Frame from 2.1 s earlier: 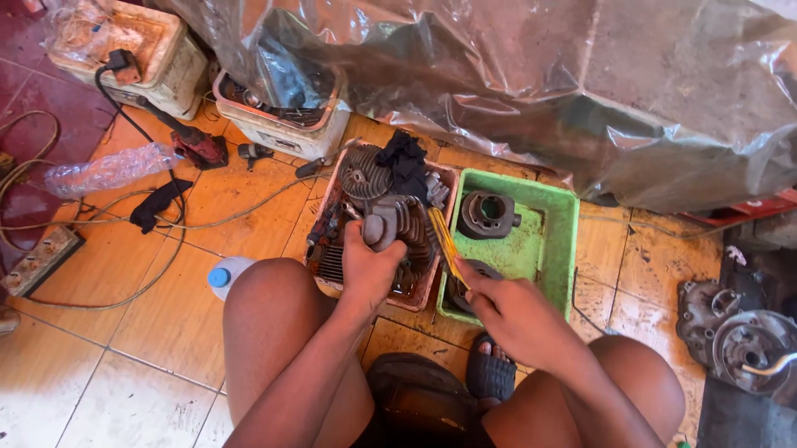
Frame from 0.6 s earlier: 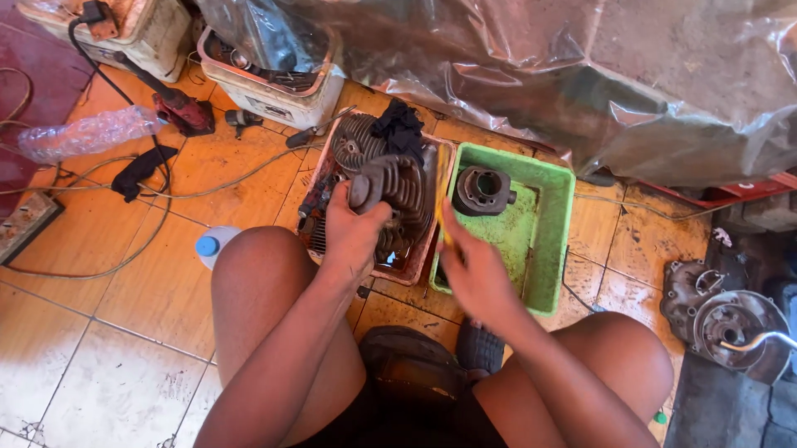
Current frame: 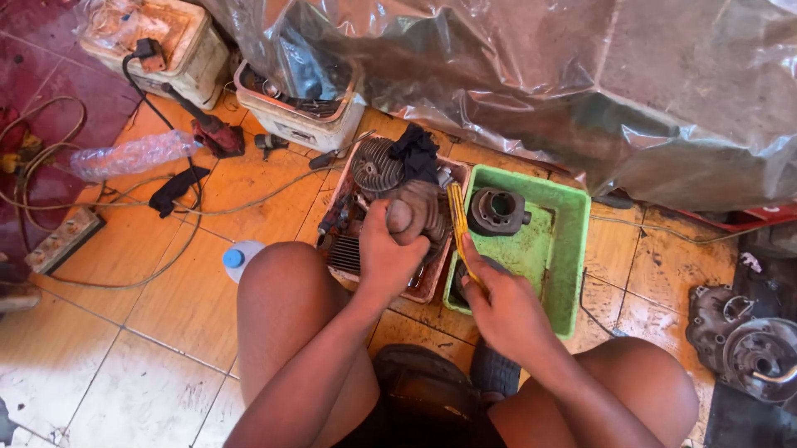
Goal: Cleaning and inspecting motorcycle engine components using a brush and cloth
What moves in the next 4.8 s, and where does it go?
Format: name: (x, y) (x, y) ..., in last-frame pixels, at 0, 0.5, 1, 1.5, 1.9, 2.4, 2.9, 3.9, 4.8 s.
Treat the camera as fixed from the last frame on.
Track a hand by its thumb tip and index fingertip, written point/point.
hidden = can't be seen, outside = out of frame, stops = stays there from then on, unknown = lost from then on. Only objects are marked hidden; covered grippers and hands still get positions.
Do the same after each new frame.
finned metal cylinder head: (413, 217) (411, 219) (418, 228) (419, 232) (433, 235) (432, 239) (421, 240) (406, 220) (420, 233)
yellow wire brush: (463, 241) (473, 250) (462, 245) (462, 247) (485, 257) (475, 251) (480, 243) (467, 256) (473, 268)
left hand: (422, 242)/(408, 212) (418, 240)/(400, 215) (428, 254)/(409, 214) (432, 254)/(414, 225) (436, 259)/(421, 221) (438, 261)/(415, 210) (418, 250)/(396, 210) (404, 231)/(391, 210) (421, 249)/(410, 218)
right hand: (468, 282)/(464, 233) (493, 292)/(471, 254) (477, 289)/(461, 256) (476, 292)/(465, 272) (526, 287)/(498, 255) (518, 281)/(496, 268) (504, 278)/(491, 255) (471, 285)/(459, 242) (483, 321)/(472, 262)

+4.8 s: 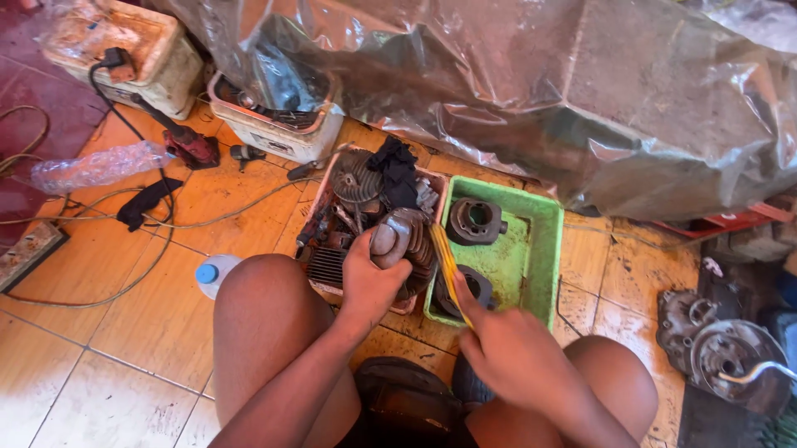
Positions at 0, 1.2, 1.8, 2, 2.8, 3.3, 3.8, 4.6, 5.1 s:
finned metal cylinder head: (401, 246) (405, 247) (397, 248) (383, 244) (387, 248) (370, 231) (370, 233) (349, 221) (379, 232)
yellow wire brush: (453, 281) (455, 272) (445, 242) (432, 273) (442, 252) (422, 246) (423, 251) (430, 263) (438, 259)
left hand: (403, 263)/(392, 232) (400, 248)/(394, 232) (397, 260)/(380, 234) (378, 254)/(363, 230) (378, 259)/(369, 238) (357, 246)/(343, 235) (362, 246)/(350, 231) (330, 233)/(330, 211) (368, 243)/(354, 220)
right hand: (464, 333)/(453, 275) (463, 317)/(453, 265) (443, 286)/(445, 243) (444, 323)/(436, 275) (441, 276)/(443, 230) (424, 296)/(431, 241) (422, 293)/(430, 242) (434, 308)/(436, 255) (435, 307)/(444, 254)

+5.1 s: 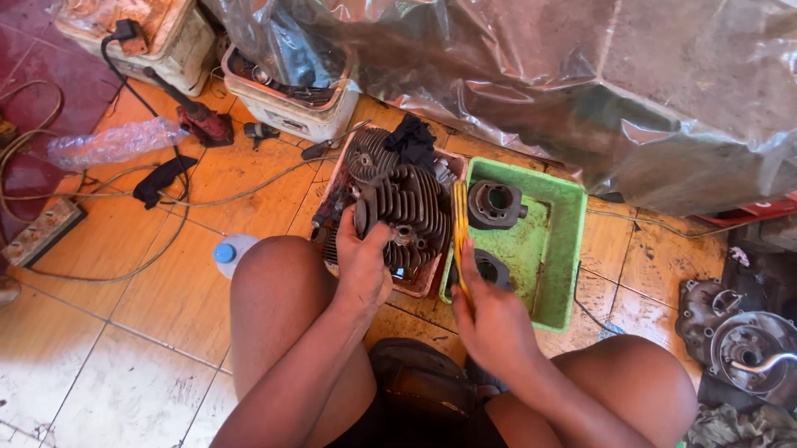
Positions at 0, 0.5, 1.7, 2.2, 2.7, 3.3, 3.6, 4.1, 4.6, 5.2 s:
finned metal cylinder head: (401, 217) (389, 209) (401, 220) (392, 219) (385, 209) (381, 192) (378, 187) (392, 176) (394, 188) (403, 203)
yellow wire brush: (462, 246) (447, 247) (461, 243) (471, 288) (443, 300) (425, 289) (419, 285) (453, 251) (461, 249) (476, 243)
left hand: (389, 228)/(375, 204) (380, 219)/(362, 203) (393, 240)/(376, 221) (361, 242)/(366, 225) (359, 232)/(362, 213) (366, 213)/(353, 203) (367, 207)/(349, 191) (385, 204)/(351, 168) (330, 194)/(372, 173) (339, 205)/(366, 163)
right hand: (457, 295)/(469, 242) (442, 300)/(450, 254) (460, 274)/(463, 219) (472, 321)/(477, 260) (438, 331)/(453, 275) (420, 310)/(430, 262) (417, 304)/(423, 264) (448, 279)/(457, 233) (454, 285)/(474, 234) (473, 277)/(483, 224)

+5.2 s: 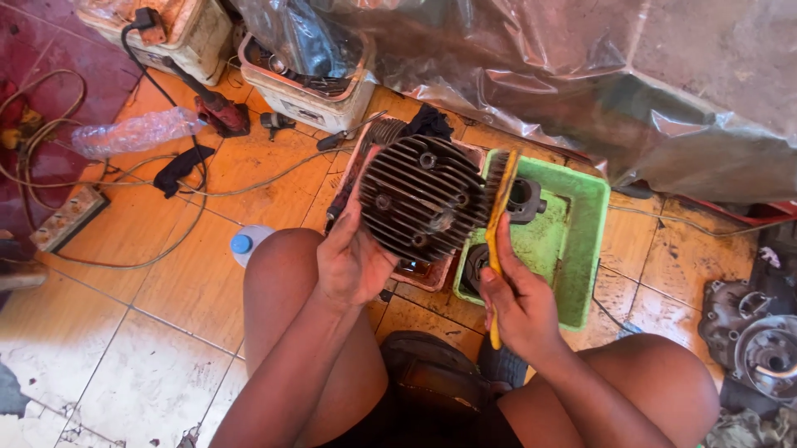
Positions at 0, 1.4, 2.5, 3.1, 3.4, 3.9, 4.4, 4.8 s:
finned metal cylinder head: (420, 199) (411, 208) (411, 210) (402, 205) (408, 207) (410, 216) (410, 213) (406, 210)
yellow wire brush: (493, 241) (524, 255) (526, 259) (517, 239) (514, 241) (538, 228) (532, 224) (536, 214)
left hand: (354, 201)/(382, 158) (387, 221)/(386, 202) (383, 223)/(389, 202) (378, 216)/(381, 189) (383, 220)/(388, 195) (388, 231)/(391, 207) (385, 228)/(387, 210) (386, 223)/(383, 205)
right hand: (490, 276)/(501, 222) (540, 272)/(524, 240) (529, 269)/(515, 243) (520, 254)/(513, 227) (521, 256)/(513, 231) (542, 239)/(538, 216) (538, 234)/(535, 213) (546, 228)/(544, 207)

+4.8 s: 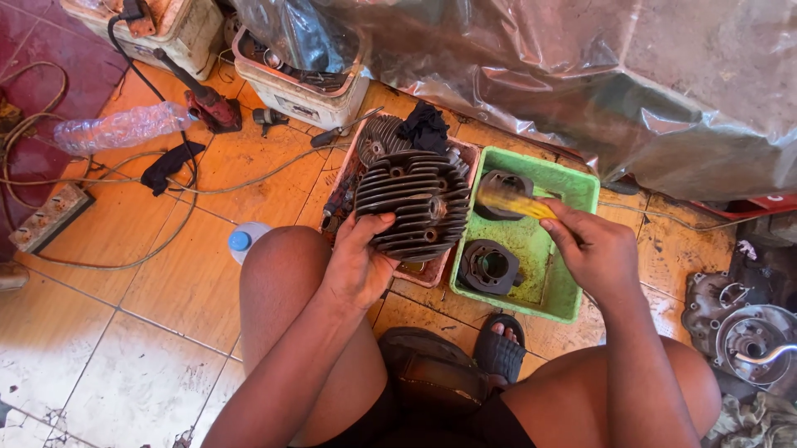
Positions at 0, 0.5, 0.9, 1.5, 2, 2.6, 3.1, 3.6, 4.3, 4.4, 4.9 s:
finned metal cylinder head: (412, 205) (417, 213) (422, 217) (422, 202) (455, 219) (464, 234) (446, 206) (448, 197) (426, 203) (417, 181) (419, 189)
yellow wire brush: (538, 209) (506, 238) (506, 240) (540, 203) (536, 200) (542, 164) (505, 244) (509, 209) (466, 256) (466, 251) (468, 266)
left hand: (393, 218)/(389, 201) (407, 226)/(401, 209) (413, 229)/(406, 212) (406, 220)/(406, 195) (398, 218)/(431, 194) (429, 200)/(455, 198) (408, 197)/(427, 170) (410, 180)/(419, 172) (380, 184)/(402, 174) (369, 171)/(396, 156) (376, 171)/(398, 168)
right hand: (547, 223)/(546, 202) (513, 245)/(506, 221) (511, 248)/(505, 223) (533, 231)/(520, 213) (509, 225)/(508, 231) (537, 210)/(531, 186) (508, 281)/(514, 249) (509, 246)/(521, 210) (474, 286)/(479, 256) (479, 287)/(481, 254) (480, 296)/(482, 267)

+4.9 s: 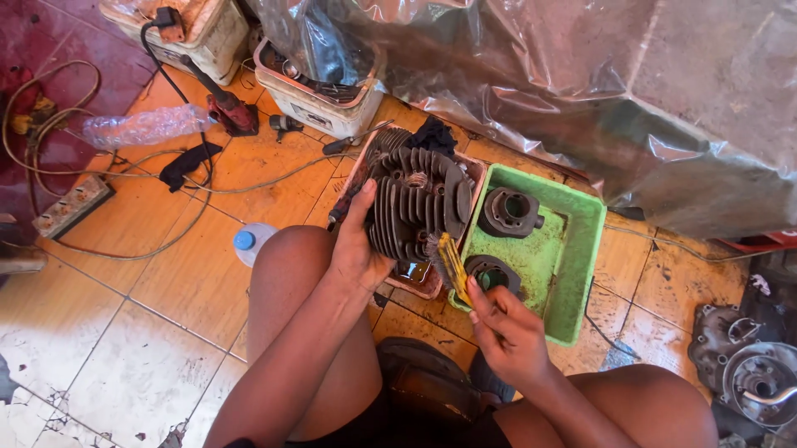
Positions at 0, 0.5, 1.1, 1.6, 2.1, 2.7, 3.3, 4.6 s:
finned metal cylinder head: (417, 203) (410, 204) (412, 204) (404, 203) (407, 201) (412, 207) (442, 244) (460, 282)
yellow wire brush: (461, 281) (455, 283) (453, 272) (435, 285) (440, 272) (438, 296) (514, 249) (518, 280)
left hand: (375, 184)/(398, 181) (359, 184)/(382, 176) (381, 191)/(376, 174) (383, 196)/(366, 169) (407, 205)/(370, 167) (399, 203)/(385, 184) (441, 264)/(431, 223) (459, 305)/(451, 255)
right hand: (471, 312)/(474, 283) (462, 312)/(467, 282) (459, 311)/(464, 274) (437, 333)/(444, 291) (431, 320)/(445, 275) (434, 346)/(447, 299) (523, 288)/(529, 262) (544, 274)/(537, 273)

